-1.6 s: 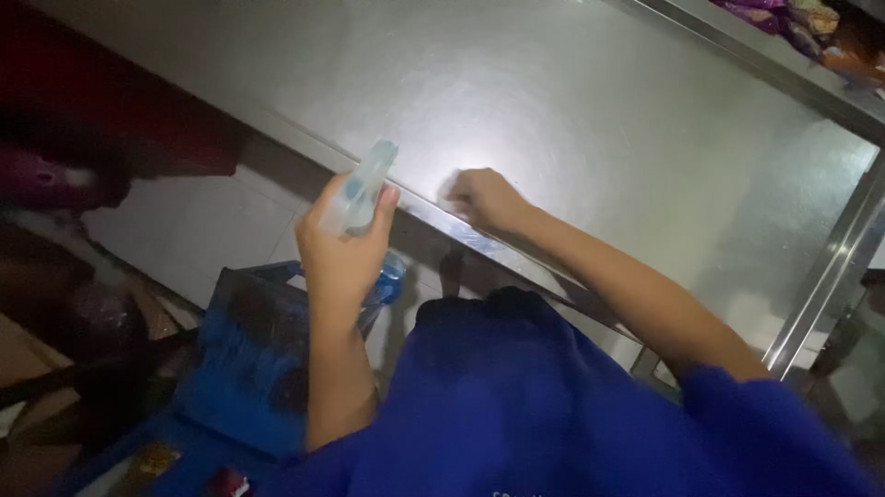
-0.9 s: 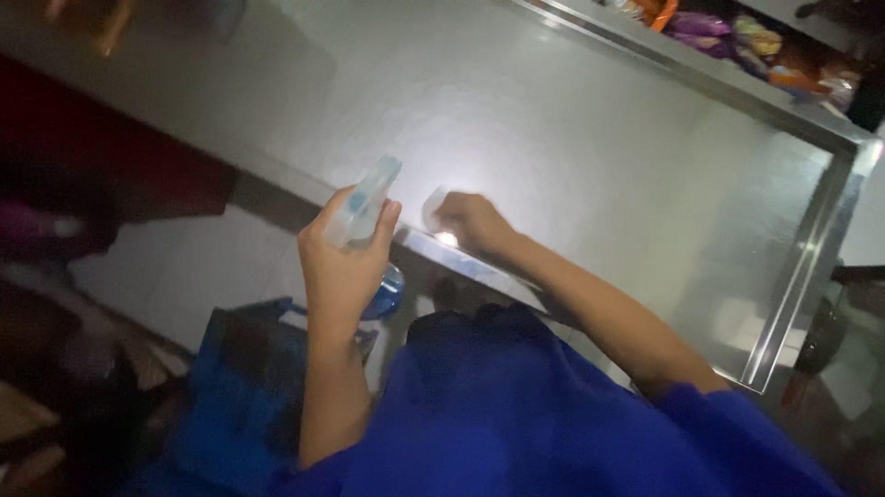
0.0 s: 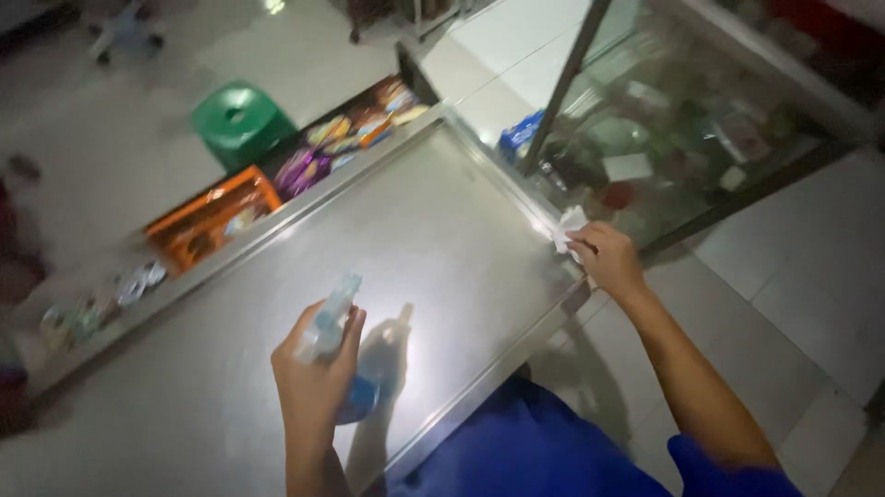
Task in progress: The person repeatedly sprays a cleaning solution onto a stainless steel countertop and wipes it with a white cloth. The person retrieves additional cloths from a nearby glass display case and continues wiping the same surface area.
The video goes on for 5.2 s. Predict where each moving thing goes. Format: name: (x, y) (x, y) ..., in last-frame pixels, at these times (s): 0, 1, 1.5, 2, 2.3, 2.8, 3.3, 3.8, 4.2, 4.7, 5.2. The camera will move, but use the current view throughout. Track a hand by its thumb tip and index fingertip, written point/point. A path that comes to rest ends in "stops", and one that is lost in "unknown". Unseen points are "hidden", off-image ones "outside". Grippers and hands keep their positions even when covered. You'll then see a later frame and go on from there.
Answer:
spray bottle of blue cleaner: (340, 351) (561, 248) (581, 236) (568, 230) (565, 231) (567, 228) (541, 243) (433, 345) (320, 486) outside (339, 453)
white wiping tissue: (570, 232) (870, 141) outside outside outside outside outside hidden hidden hidden hidden
white wiping tissue: hidden hidden hidden hidden hidden hidden outside (555, 169) (468, 218) (454, 247) (511, 172)
left hand: (358, 317)/(347, 306) (589, 228)/(575, 215) (612, 220)/(598, 211) (601, 210)/(584, 209) (597, 214)/(580, 208) (598, 211)/(582, 209) (574, 222)/(556, 220) (444, 305)/(436, 307) (299, 434)/(294, 445) (292, 451)/(285, 460) (354, 397)/(335, 395)
right hand: (571, 246)/(570, 236) (824, 170)/(825, 161) (877, 78)/(864, 78) (832, 135)/(834, 91) (829, 128)/(820, 122) (882, 86)/(877, 80) outside (556, 148)/(564, 176) (475, 223)/(474, 232) (462, 223)/(454, 230) (522, 171)/(527, 150)

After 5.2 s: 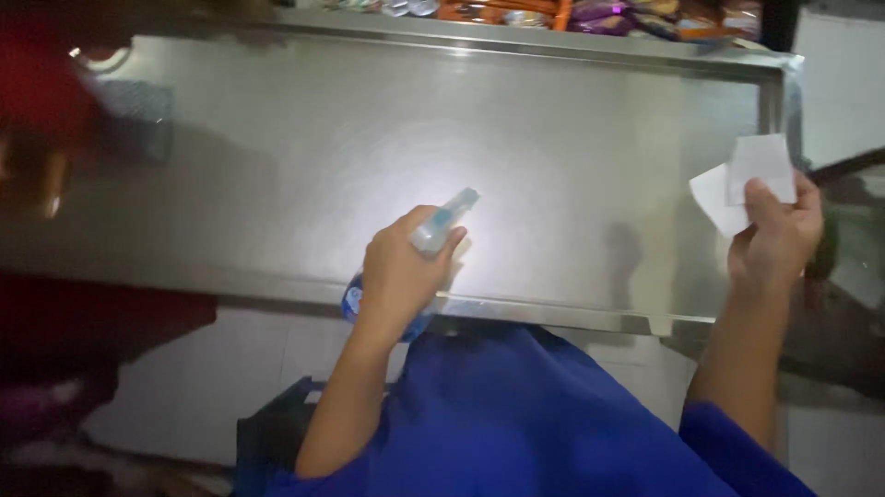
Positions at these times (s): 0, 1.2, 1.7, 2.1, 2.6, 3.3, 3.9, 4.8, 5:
spray bottle of blue cleaner: (415, 265) (466, 186) (445, 189) (464, 187) (452, 177) (450, 163) (453, 164) (463, 162) (471, 163)
white wiping tissue: (744, 181) (743, 233) (714, 235) (588, 199) (626, 155) (587, 159) (589, 159) (709, 183) (595, 149)
left hand: (460, 236)/(445, 223) (514, 173)/(498, 156) (487, 179)/(474, 165) (505, 178)/(495, 165) (490, 164)/(477, 151) (489, 148)/(478, 137) (498, 153)/(485, 138) (501, 148)/(490, 137) (511, 151)/(499, 139)
right hand: (759, 189)/(787, 173) (742, 244)/(748, 239) (707, 236)/(711, 240) (571, 207)/(573, 210) (606, 168)/(610, 164) (582, 167)/(603, 156) (583, 158)/(600, 160) (711, 184)/(710, 189) (587, 164)/(589, 165)

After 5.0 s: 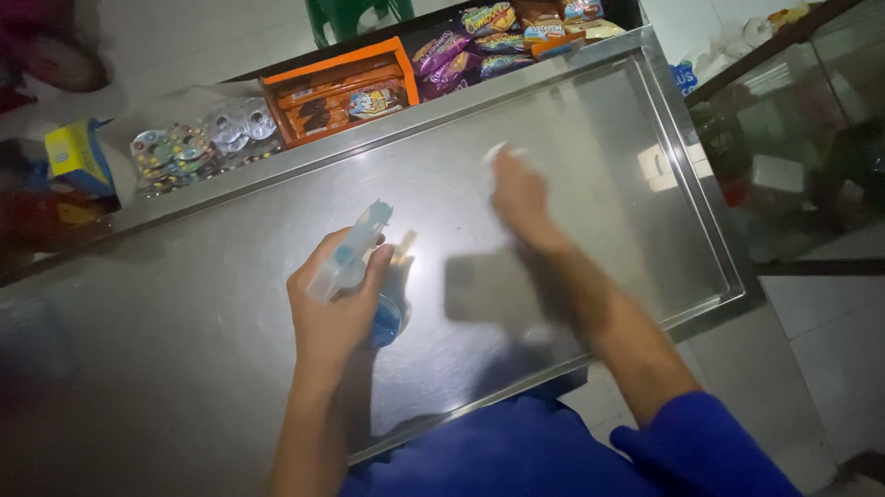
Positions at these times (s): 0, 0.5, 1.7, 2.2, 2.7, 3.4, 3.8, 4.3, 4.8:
spray bottle of blue cleaner: (359, 276) (362, 273) (409, 347) (472, 348) (476, 346) (425, 350) (424, 347) (415, 354) (411, 357)
white wiping tissue: (498, 155) (616, 95) (693, 201) (668, 190) (659, 204) (658, 232) (498, 303) (604, 214) (557, 202)
left hand: (392, 245)/(377, 236) (397, 249)/(381, 240) (476, 321)/(464, 317) (541, 332)/(523, 326) (546, 332)/(528, 322) (477, 328)/(462, 306) (474, 323)/(458, 304) (468, 333)/(453, 311) (464, 333)/(449, 314)
right hand: (497, 172)/(500, 172) (622, 91)/(621, 98) (706, 193)/(710, 195) (675, 185)/(679, 191) (665, 200)/(664, 199) (659, 234)/(656, 238) (500, 308)/(502, 318) (603, 239)/(610, 224) (560, 205)/(561, 208)

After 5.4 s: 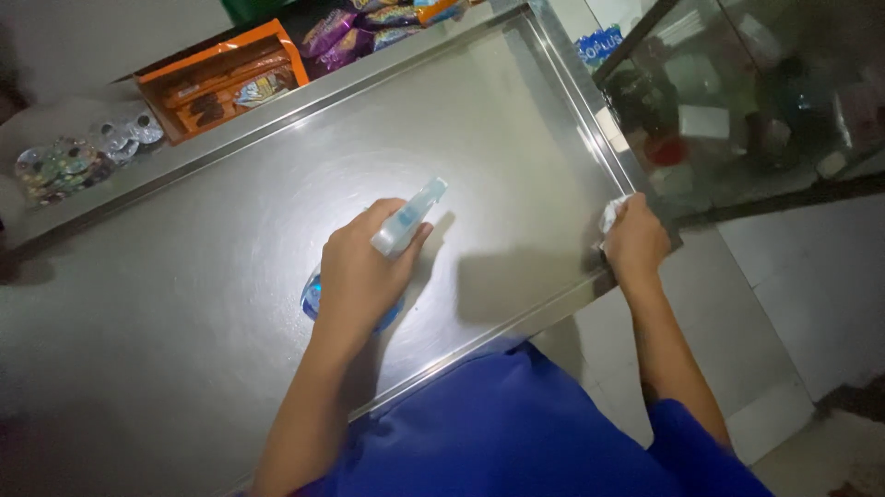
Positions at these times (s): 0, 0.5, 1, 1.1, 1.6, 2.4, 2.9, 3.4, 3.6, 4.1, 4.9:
spray bottle of blue cleaner: (379, 255) (366, 266) (362, 269) (364, 272) (354, 274) (354, 270) (352, 272) (342, 285) (334, 291) (330, 285) (342, 280)
white wiping tissue: (614, 214) (568, 86) (588, 41) (586, 39) (437, 77) (553, 78) (387, 147) (561, 137) (612, 123) (416, 247) (544, 225)
left hand: (428, 230)/(412, 215) (413, 235)/(398, 221) (411, 242)/(397, 232) (411, 239)/(398, 234) (398, 234)/(389, 229) (393, 230)/(377, 223) (385, 229)/(367, 224) (375, 241)/(358, 236) (366, 252)/(348, 240) (369, 247)/(351, 237) (382, 244)/(366, 235)
right hand: (621, 211)/(625, 217) (567, 96)/(577, 79) (604, 31)/(605, 35) (596, 26)/(604, 33) (449, 82)/(447, 72) (564, 77)/(562, 78) (384, 169)/(381, 143) (571, 143)/(571, 153) (620, 128)/(619, 130) (426, 256)/(412, 251) (460, 294)/(449, 287)

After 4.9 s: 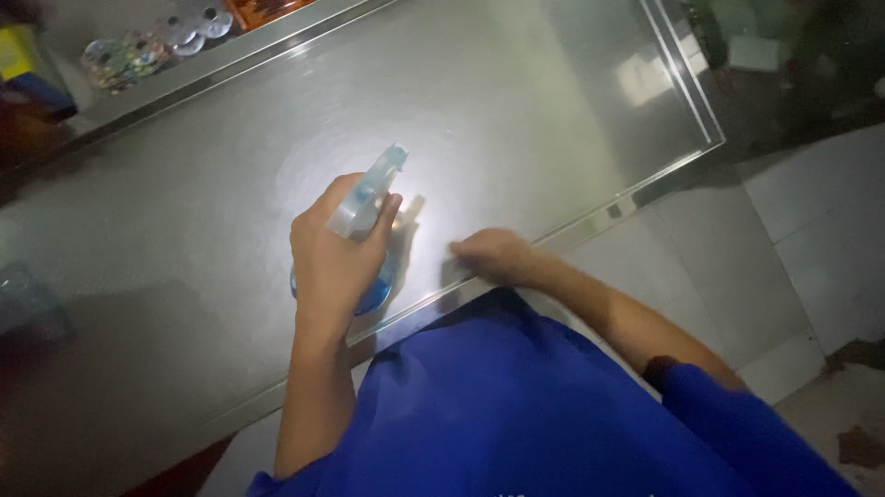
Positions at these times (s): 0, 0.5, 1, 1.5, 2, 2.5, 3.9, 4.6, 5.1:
spray bottle of blue cleaner: (354, 232) (438, 244) (463, 242) (456, 243) (406, 232) (389, 229) (374, 232) (353, 228) (355, 237)
white wiping tissue: (554, 192) (632, 182) (678, 154) (669, 156) (441, 260) (595, 185) (612, 96) (604, 8) (547, 199)
left hand: (397, 195)/(380, 185) (499, 229)/(494, 216) (525, 237)/(517, 226) (517, 232)/(510, 218) (460, 207)/(443, 192) (443, 204)/(428, 188) (427, 207)/(414, 194) (405, 199)/(388, 183) (404, 207)/(381, 193)
right hand: (464, 257)/(453, 249) (638, 186)/(639, 183) (681, 159)/(685, 154) (667, 159)/(673, 155) (447, 272)/(456, 269) (611, 190)/(602, 190) (620, 108)/(621, 105) (619, 9)/(614, 16) (559, 207)/(552, 195)

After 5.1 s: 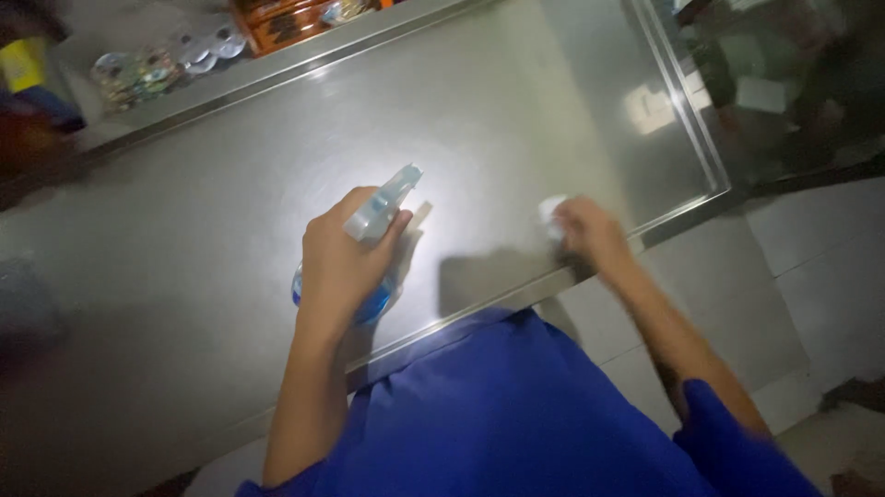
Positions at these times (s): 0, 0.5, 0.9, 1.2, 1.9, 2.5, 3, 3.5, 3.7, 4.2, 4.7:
spray bottle of blue cleaner: (362, 244) (311, 274) (290, 285) (276, 288) (269, 290) (269, 289) (273, 283) (282, 282) (293, 280) (288, 278) (300, 268)
white wiping tissue: (552, 217) (522, 213) (414, 264) (575, 188) (496, 142) (510, 119) (329, 210) (516, 58) (390, 101) (465, 52) (460, 56)
left hand: (411, 217)/(390, 203) (351, 232)/(332, 225) (328, 241)/(307, 235) (303, 243)/(289, 239) (299, 239)/(275, 234) (294, 240)/(278, 234) (302, 239)/(284, 233) (312, 238)/(298, 232) (324, 241)/(309, 231) (323, 243)/(299, 227) (333, 235)/(316, 219)
right hand: (563, 225)/(556, 212) (533, 215)/(528, 209) (425, 272)/(418, 266) (576, 184)/(587, 187) (501, 143)/(503, 141) (518, 115)/(514, 118) (333, 216)/(336, 222) (520, 56)/(520, 54) (398, 101)/(394, 107) (478, 45)/(476, 46) (467, 43)/(468, 44)

